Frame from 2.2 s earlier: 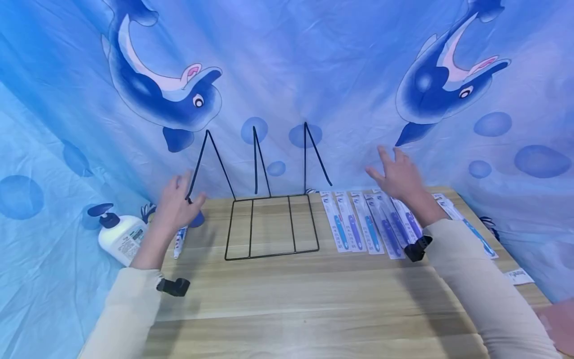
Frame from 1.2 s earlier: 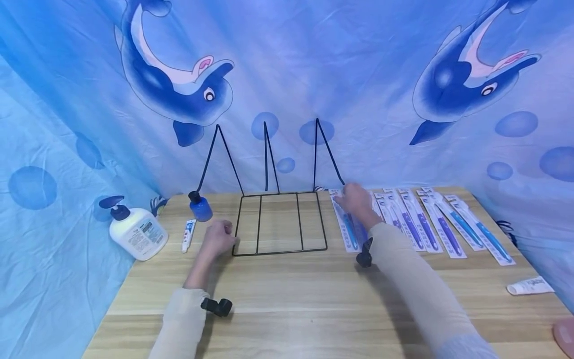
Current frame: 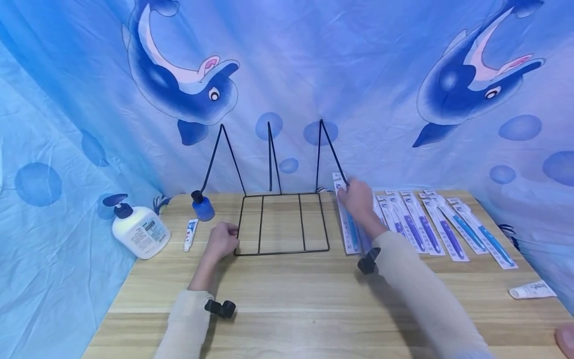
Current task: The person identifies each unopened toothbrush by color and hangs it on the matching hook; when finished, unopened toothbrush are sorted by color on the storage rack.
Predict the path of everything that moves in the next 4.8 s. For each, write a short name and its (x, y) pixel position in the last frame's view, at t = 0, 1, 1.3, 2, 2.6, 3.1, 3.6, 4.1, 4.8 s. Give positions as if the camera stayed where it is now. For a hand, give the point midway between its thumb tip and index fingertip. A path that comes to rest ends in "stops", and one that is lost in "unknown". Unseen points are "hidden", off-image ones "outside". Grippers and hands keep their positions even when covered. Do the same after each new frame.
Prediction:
packaged blue toothbrush: (347, 214) (383, 205) (379, 210) (358, 212) (337, 183) (327, 163) (321, 155) stops
right hand: (339, 190) (375, 181) (370, 195) (347, 197) (333, 168) (324, 149) (320, 139) (319, 141) (355, 152)

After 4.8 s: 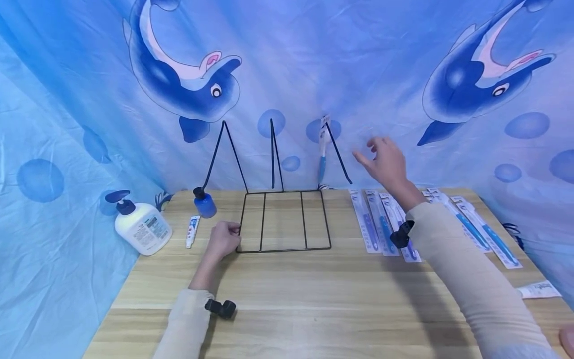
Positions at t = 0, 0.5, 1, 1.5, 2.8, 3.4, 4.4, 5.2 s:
packaged purple toothbrush: (365, 221) (365, 221) (358, 221) (364, 218) (391, 213) (305, 228) (278, 182) (271, 153)
right hand: (358, 150) (361, 189) (357, 205) (358, 197) (377, 177) (305, 207) (271, 173) (265, 140)

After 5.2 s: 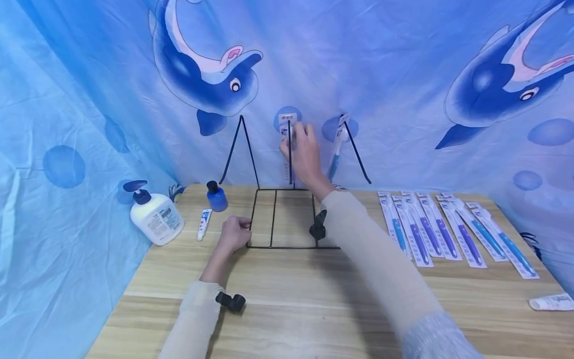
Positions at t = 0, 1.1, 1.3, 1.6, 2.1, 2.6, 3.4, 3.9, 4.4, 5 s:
packaged blue toothbrush: (395, 224) (395, 224) (395, 224) (395, 224) (395, 224) (401, 228) (410, 209) (429, 208) (413, 226) (376, 207)
right hand: (282, 137) (297, 160) (316, 172) (359, 176) (389, 207) (389, 206) (393, 182) (401, 182) (391, 206) (366, 194)

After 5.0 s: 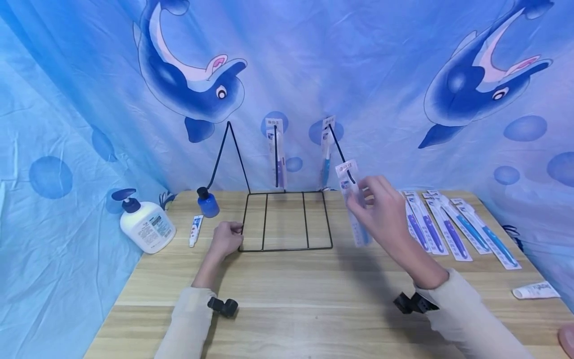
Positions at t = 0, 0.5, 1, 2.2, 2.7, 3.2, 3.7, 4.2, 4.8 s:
packaged blue toothbrush: (354, 203) (335, 172) (329, 160) (320, 151) stops
packaged purple toothbrush: (399, 233) (399, 233) (399, 233) (399, 233) (399, 233) (380, 219) (380, 212) (380, 196) (353, 185)
right hand: (350, 193) (334, 163) (328, 149) (375, 160) (392, 203) (391, 208) (390, 199) (390, 178) (376, 167)

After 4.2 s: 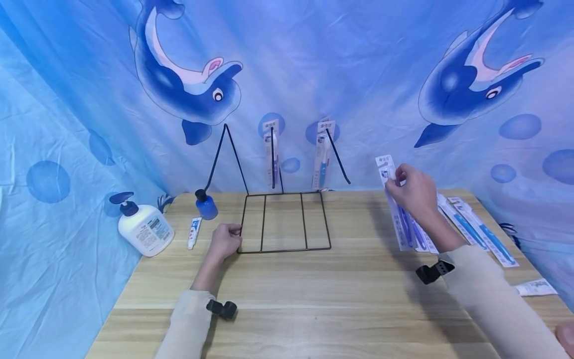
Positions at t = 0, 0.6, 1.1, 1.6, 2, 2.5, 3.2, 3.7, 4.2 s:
packaged purple toothbrush: (396, 203) (385, 196) (339, 218) (292, 227) (288, 215) (276, 180) (272, 160) stops
right hand: (391, 180) (379, 171) (337, 195) (289, 214) (283, 205) (272, 173) (267, 151) (280, 169) (370, 185)

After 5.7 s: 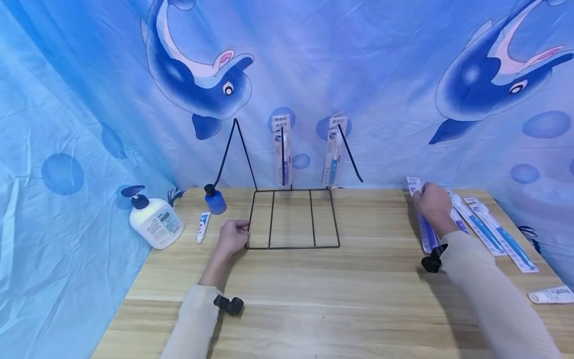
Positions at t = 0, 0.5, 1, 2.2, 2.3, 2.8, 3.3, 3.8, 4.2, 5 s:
packaged purple toothbrush: (422, 215) (422, 207) (401, 207) (303, 211) (302, 204) (286, 172) (284, 161) stops
right hand: (419, 196) (417, 182) (395, 183) (291, 201) (290, 194) (279, 161) (277, 149) (282, 154) (324, 172) (429, 192)

